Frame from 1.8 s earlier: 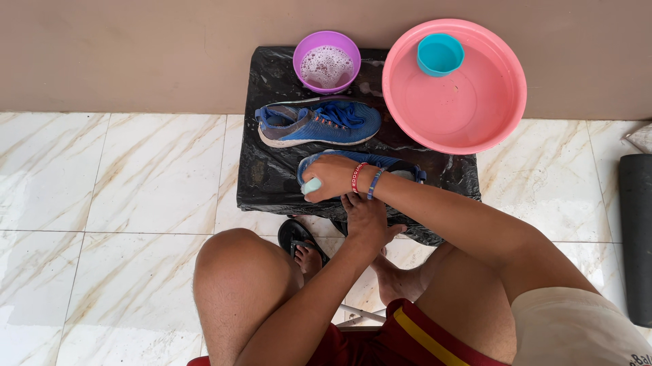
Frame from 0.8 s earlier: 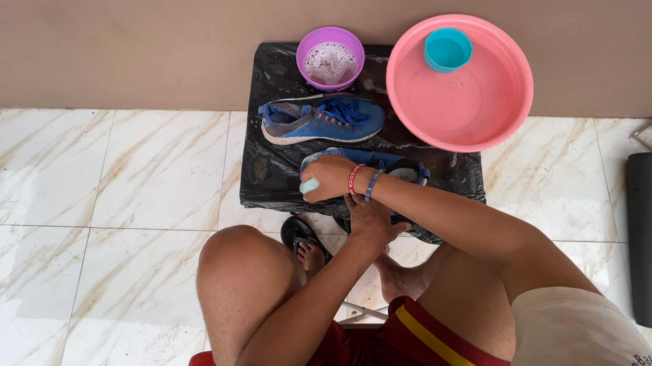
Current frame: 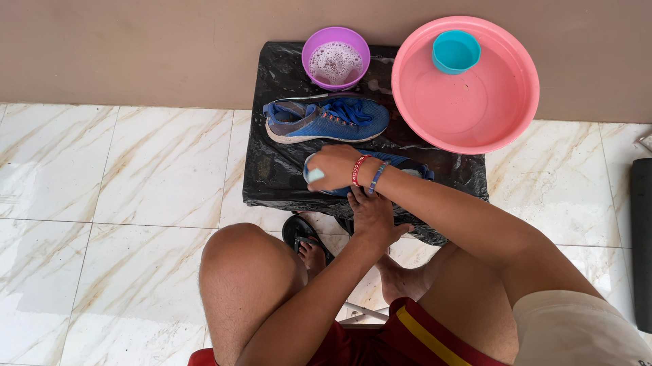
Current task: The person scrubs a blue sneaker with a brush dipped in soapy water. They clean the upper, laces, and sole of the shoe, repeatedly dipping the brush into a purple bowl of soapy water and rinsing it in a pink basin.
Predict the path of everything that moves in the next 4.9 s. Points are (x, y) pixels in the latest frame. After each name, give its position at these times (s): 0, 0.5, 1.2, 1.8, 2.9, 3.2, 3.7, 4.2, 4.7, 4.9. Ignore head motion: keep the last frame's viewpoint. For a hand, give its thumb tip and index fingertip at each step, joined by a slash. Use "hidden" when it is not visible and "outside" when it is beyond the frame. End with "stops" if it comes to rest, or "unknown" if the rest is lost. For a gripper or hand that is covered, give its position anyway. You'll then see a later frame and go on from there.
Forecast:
mint green scrub brush: (316, 175) (308, 181) (320, 189) (325, 192) (319, 177) (315, 162) (311, 176) (322, 160) (318, 181) (318, 164)
right hand: (309, 187)/(315, 177) (301, 192)/(306, 180) (317, 198)/(322, 187) (324, 203)/(330, 191) (311, 187)/(321, 180) (307, 165)/(318, 163) (307, 182)/(306, 173) (315, 165)/(322, 160) (313, 192)/(319, 182) (314, 171)/(317, 163)

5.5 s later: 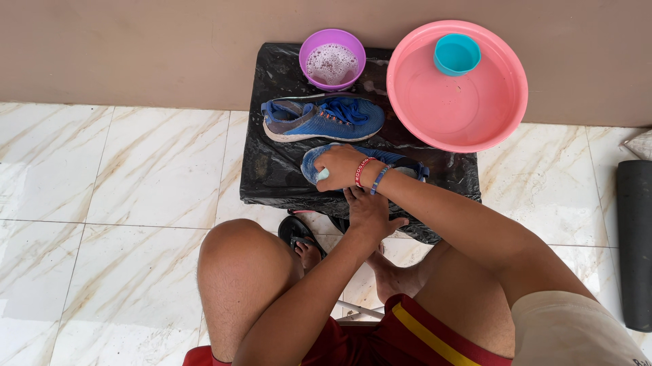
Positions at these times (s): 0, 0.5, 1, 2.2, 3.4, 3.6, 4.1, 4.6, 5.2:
mint green scrub brush: (323, 175) (326, 164) (319, 179) (333, 133) (374, 105) (376, 110) (393, 136) (388, 123) (384, 124)
blue sneaker: (365, 167) (365, 172) (366, 166) (359, 172) (353, 161) (355, 165) (363, 175) (352, 158) (359, 159)
left hand: (406, 223)/(376, 186) (408, 226)/(376, 184) (403, 225)/(375, 187) (399, 203)/(374, 171) (307, 147)/(306, 127) (312, 147)/(313, 132) (326, 159)/(331, 141) (330, 143)/(336, 121) (356, 142)/(347, 123)
right hand: (319, 186)/(326, 178) (321, 174)/(325, 164) (316, 190)/(320, 179) (323, 138)/(334, 135) (368, 106)/(376, 104) (373, 106)/(380, 107) (386, 129)/(395, 131) (380, 115)/(392, 120) (370, 123)/(390, 125)

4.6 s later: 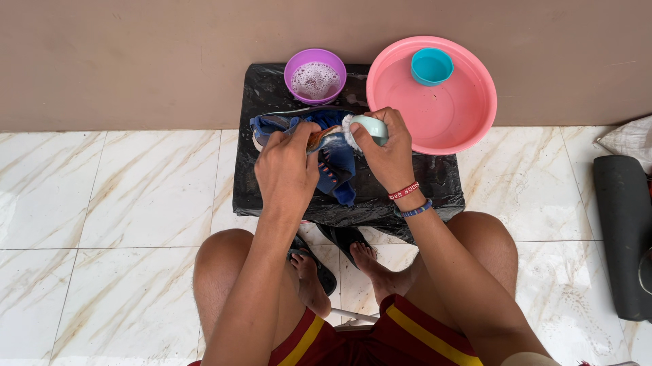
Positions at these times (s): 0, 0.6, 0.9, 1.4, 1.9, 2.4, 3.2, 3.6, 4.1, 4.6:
left hand: (311, 150)/(315, 130) (335, 148)/(326, 132) (329, 146)/(324, 131) (329, 145)/(325, 133) (324, 143)/(318, 129) (329, 143)/(322, 131) stops

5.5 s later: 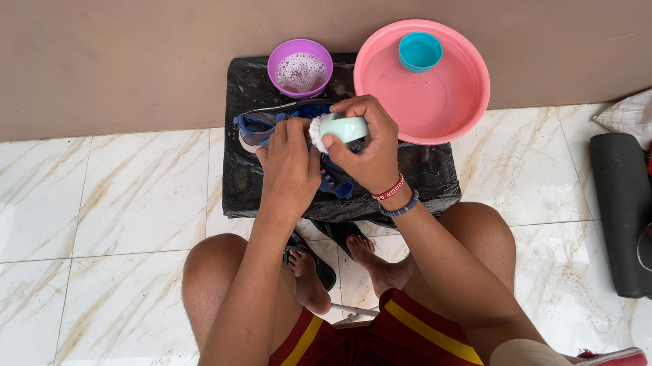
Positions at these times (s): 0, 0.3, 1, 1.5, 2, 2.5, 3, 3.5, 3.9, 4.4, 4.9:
mint green scrub brush: (339, 130) (351, 120) (343, 125) (350, 118) (349, 120) (356, 121) (352, 118) (347, 120) (350, 117) (347, 120) (358, 117)
blue sneaker: (331, 168) (330, 153) (329, 160) (329, 155) stops
right hand: (322, 133)/(345, 124) (347, 111)/(359, 116) (330, 124)/(349, 120) (341, 110)/(355, 115) (342, 111)/(354, 117) (348, 111)/(360, 118) (346, 112)/(356, 116) (333, 118)/(351, 116) (338, 113)/(355, 114) (333, 118)/(351, 117) (347, 109)/(361, 113)

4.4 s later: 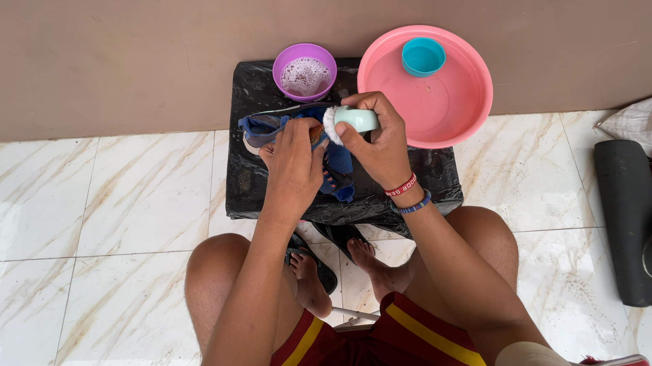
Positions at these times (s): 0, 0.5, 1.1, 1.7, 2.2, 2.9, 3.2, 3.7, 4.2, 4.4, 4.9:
blue sneaker: (333, 160) (333, 156) (331, 158) (335, 167) (333, 155) (333, 155) (334, 157) (336, 157) (335, 156) (337, 166) (318, 151)
left hand: (323, 139)/(317, 125) (319, 138)/(315, 123) (319, 138)/(313, 124) (324, 142)/(318, 127) (319, 136)/(312, 124) (322, 138)/(314, 124) (322, 140)/(314, 125) (325, 140)/(318, 125) (323, 141)/(317, 126) (325, 141)/(321, 125) (299, 131)/(288, 120)
right hand: (337, 121)/(355, 120) (350, 112)/(364, 116) (343, 117)/(358, 118) (330, 132)/(350, 125) (345, 115)/(358, 120) (344, 114)/(357, 121) (342, 117)/(355, 117) (344, 114)/(357, 115) (353, 112)/(362, 116) (333, 132)/(350, 128) (357, 107)/(365, 118)

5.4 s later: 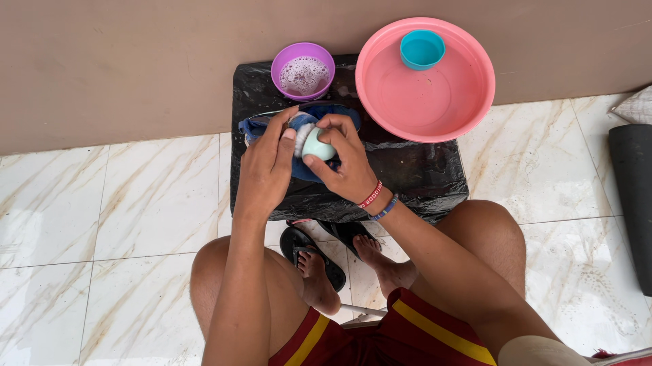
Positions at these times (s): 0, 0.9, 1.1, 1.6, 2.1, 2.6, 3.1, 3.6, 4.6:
mint green scrub brush: (316, 143) (361, 128) (362, 123) (344, 122) (303, 70) (300, 83) (296, 81) (296, 75) (312, 167)
blue sneaker: (308, 158) (335, 159) (342, 166) (337, 170) (337, 171) (335, 171) stops
left hand: (285, 129)/(298, 106) (275, 144)/(286, 131) (292, 154)/(293, 147) (371, 207)/(341, 170) (373, 225)/(341, 176) (367, 206)/(341, 174) (388, 217)/(347, 176) (390, 203)/(350, 161) (401, 207)/(363, 180)
right hand: (305, 155)/(319, 148) (351, 134)/(359, 125) (353, 128)/(362, 119) (336, 118)/(348, 110) (294, 70)/(304, 57) (296, 91)/(300, 78) (291, 86)/(295, 76) (287, 75)/(295, 69) (313, 174)/(308, 164)

